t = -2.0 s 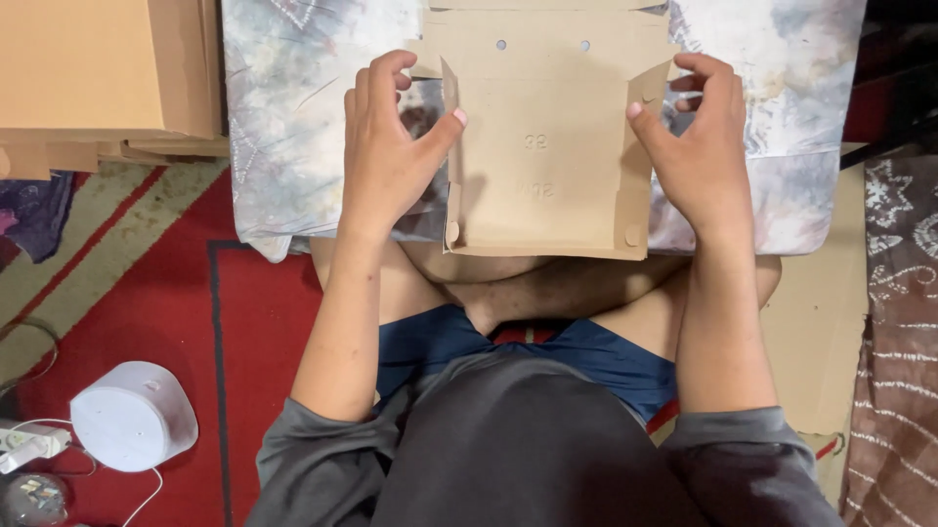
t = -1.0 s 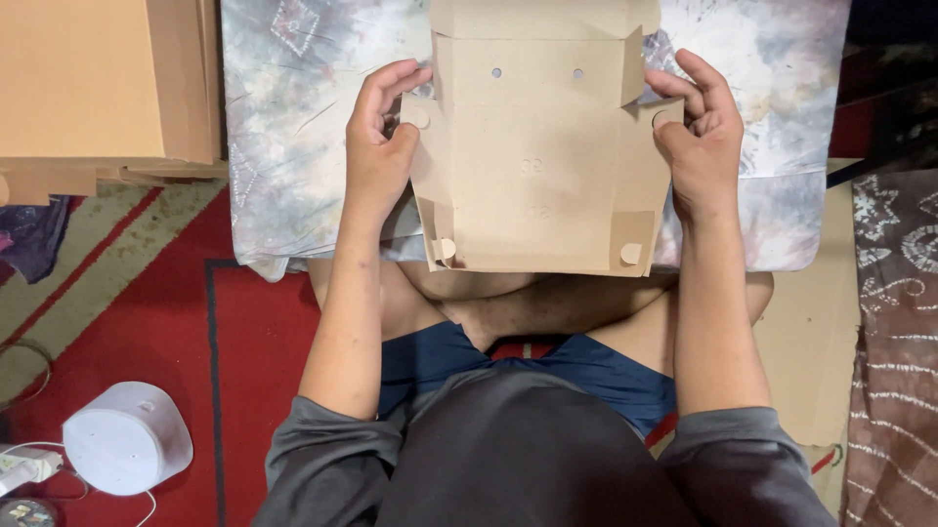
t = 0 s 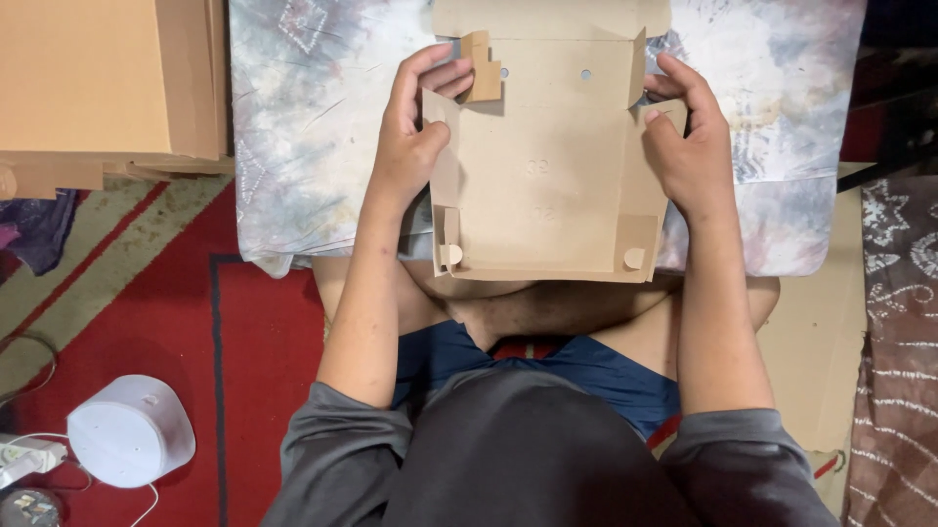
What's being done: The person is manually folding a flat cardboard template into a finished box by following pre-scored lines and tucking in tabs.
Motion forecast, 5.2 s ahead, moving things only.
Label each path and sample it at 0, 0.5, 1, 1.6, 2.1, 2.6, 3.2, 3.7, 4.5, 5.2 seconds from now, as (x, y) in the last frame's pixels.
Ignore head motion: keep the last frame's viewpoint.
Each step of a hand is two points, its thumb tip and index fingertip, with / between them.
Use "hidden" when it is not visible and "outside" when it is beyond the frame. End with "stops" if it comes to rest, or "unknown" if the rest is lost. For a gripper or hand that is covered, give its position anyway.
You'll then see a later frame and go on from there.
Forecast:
brown cardboard box template: (544, 151) (534, 151) (535, 149) (536, 148) (539, 154) (545, 155) (545, 157) (548, 169) (557, 168) (562, 169)
left hand: (438, 143)/(449, 49) (437, 124)/(445, 65) (432, 127)/(447, 72) (428, 131)/(446, 81) (429, 116)/(433, 73) (437, 106)/(427, 54) (427, 71)/(445, 47) (434, 126)/(446, 91) (446, 166)/(457, 142) (454, 166)/(463, 142)
right hand: (656, 122)/(660, 60) (612, 107)/(639, 25) (619, 97)/(627, 24) (609, 107)/(624, 19) (645, 105)/(638, 80) (647, 141)/(632, 120) (651, 146)/(632, 128) (554, 162)/(554, 84) (488, 126)/(540, 94) (492, 144)/(535, 93)

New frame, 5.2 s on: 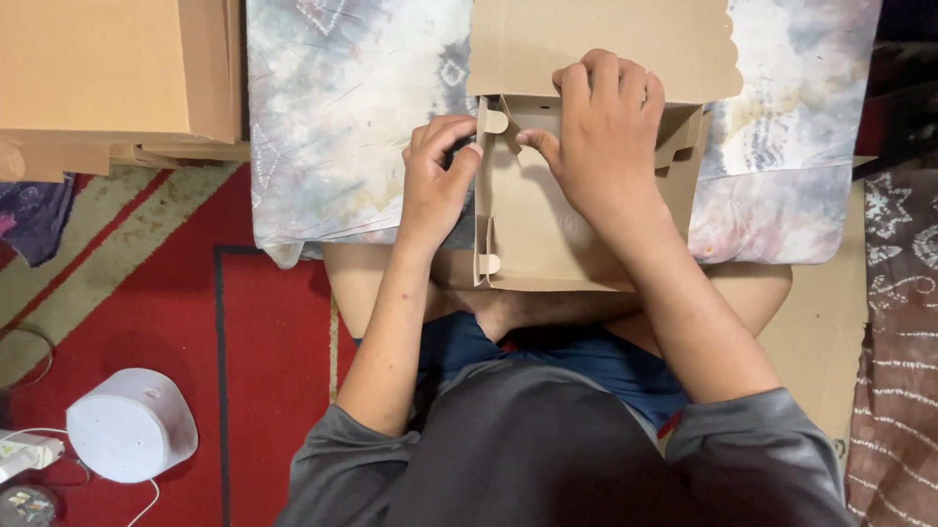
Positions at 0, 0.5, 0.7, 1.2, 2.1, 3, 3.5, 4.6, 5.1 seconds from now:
left hand: (476, 153)/(486, 128) (474, 153)/(479, 131) (480, 152)/(481, 133) (473, 156)/(478, 136) (481, 157)/(488, 133) (488, 158)/(489, 135) (498, 203)/(481, 142) (497, 202)/(487, 135) (508, 194)/(497, 123)
right hand: (516, 131)/(565, 78) (506, 133)/(573, 82) (503, 133)/(570, 82) (502, 138)/(562, 82) (524, 136)/(534, 94) (495, 135)/(534, 86) (508, 140)/(534, 85) (537, 145)/(517, 125) (499, 190)/(498, 121)

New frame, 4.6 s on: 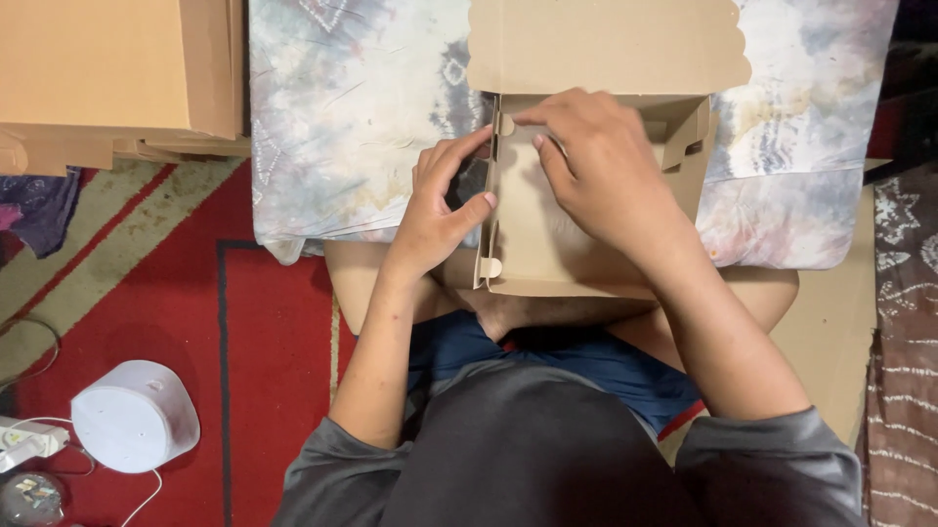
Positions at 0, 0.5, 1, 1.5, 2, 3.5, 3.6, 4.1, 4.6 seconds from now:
brown cardboard box template: (595, 160) (600, 158) (597, 158) (599, 154) (589, 160) (616, 141) stops
left hand: (501, 201)/(492, 131) (513, 192)/(503, 119) (505, 191)/(500, 120) (469, 206)/(465, 155) (486, 302)/(478, 217) (480, 201)/(490, 149) (484, 166)/(490, 107) (495, 165)/(506, 90) (494, 159)/(507, 88)
right hand: (544, 143)/(523, 122) (503, 189)/(504, 116) (488, 195)/(498, 116) (539, 224)/(534, 172) (490, 321)/(481, 253) (552, 195)/(540, 160) (538, 172)/(560, 111) (526, 130)/(527, 92) (523, 127)/(528, 90)

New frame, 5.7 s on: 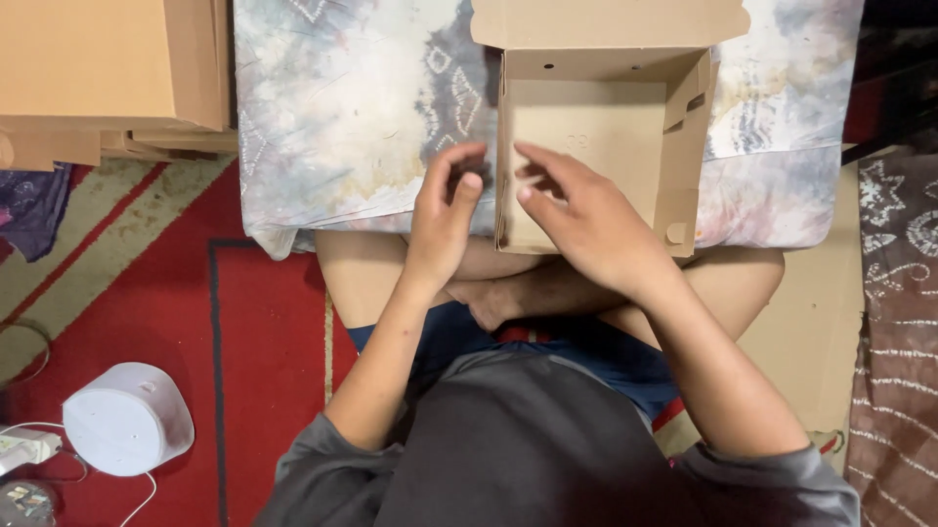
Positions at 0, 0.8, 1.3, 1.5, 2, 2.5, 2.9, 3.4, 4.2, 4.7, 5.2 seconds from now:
brown cardboard box template: (601, 126) (595, 122) (620, 118) (612, 118) (598, 125) (598, 126) (584, 127) (580, 120) (581, 125) (583, 121) (575, 126)
left hand: (481, 172)/(485, 142) (494, 231)/(498, 223) (524, 226)/(501, 244) (497, 218)/(483, 235) (491, 222)/(473, 252) (491, 227)/(465, 251) (480, 231)/(455, 262) (475, 148)/(431, 187) (481, 74)/(461, 115) (485, 204)/(443, 246) (471, 229)/(444, 266)
right hand: (519, 196)/(518, 149) (507, 257)/(495, 187) (715, 214)/(702, 189) (731, 210)/(743, 210) (674, 236)/(684, 260) (673, 233)/(685, 265) (649, 238)/(662, 265) (712, 164)/(673, 220) (689, 149)/(691, 182) (691, 143)/(681, 180) (699, 164)/(678, 224)

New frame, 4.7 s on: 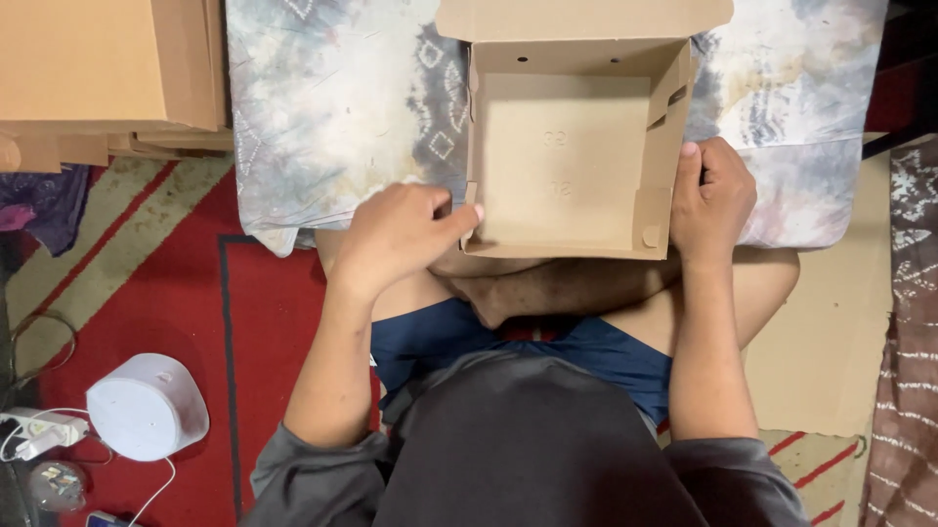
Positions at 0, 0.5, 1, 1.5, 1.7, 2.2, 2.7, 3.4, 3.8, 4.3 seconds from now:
brown cardboard box template: (572, 122) (567, 125) (570, 126) (561, 131) (546, 130) (558, 126) (554, 126) (556, 132) (557, 128) (551, 124)
left hand: (474, 207)/(432, 248) (463, 230)/(436, 267) (465, 237)/(434, 272) (454, 236)/(421, 275) (450, 190)/(412, 240) (453, 81)/(438, 114) (459, 88)/(446, 110) (448, 215)/(434, 248) (464, 113)/(430, 144) (446, 69)/(437, 77)
right hand: (694, 139)/(684, 178) (701, 163)/(680, 224) (644, 251)/(654, 305) (626, 245)/(649, 287) (613, 248)/(644, 286) (638, 253)/(650, 292) (635, 250)/(650, 281) (619, 241)/(646, 287) (686, 184)/(662, 220) (681, 139)/(675, 154)

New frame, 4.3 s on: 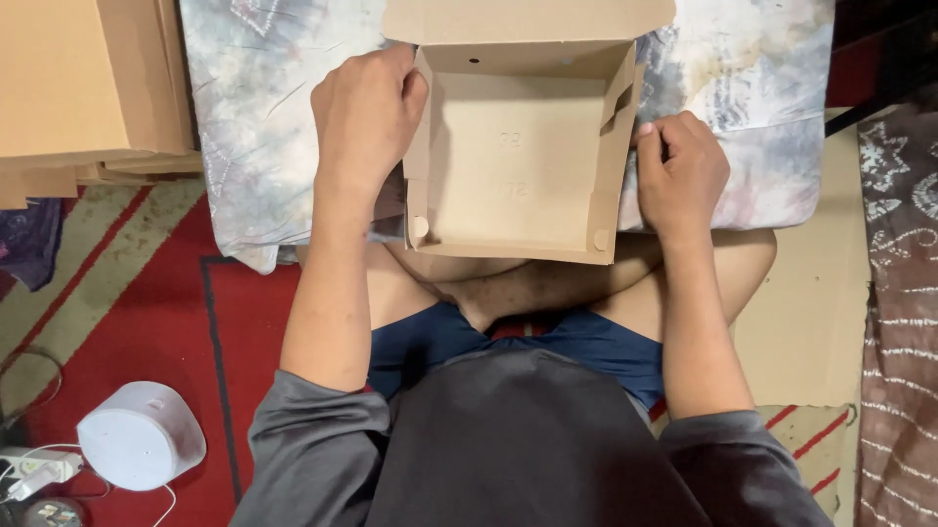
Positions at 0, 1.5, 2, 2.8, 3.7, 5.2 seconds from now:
brown cardboard box template: (517, 124) (499, 133) (498, 136) (503, 129) (504, 134) (510, 135)
left hand: (408, 78)/(401, 86) (441, 175)/(407, 176) (613, 92)/(567, 120) (603, 86)/(575, 112) (592, 108)/(587, 118) (596, 117)/(593, 119)
right hand: (649, 130)/(645, 145) (638, 154)/(624, 150) (618, 126)/(615, 120) (621, 123)/(619, 112) (626, 124)/(620, 118) (618, 126)/(631, 107)

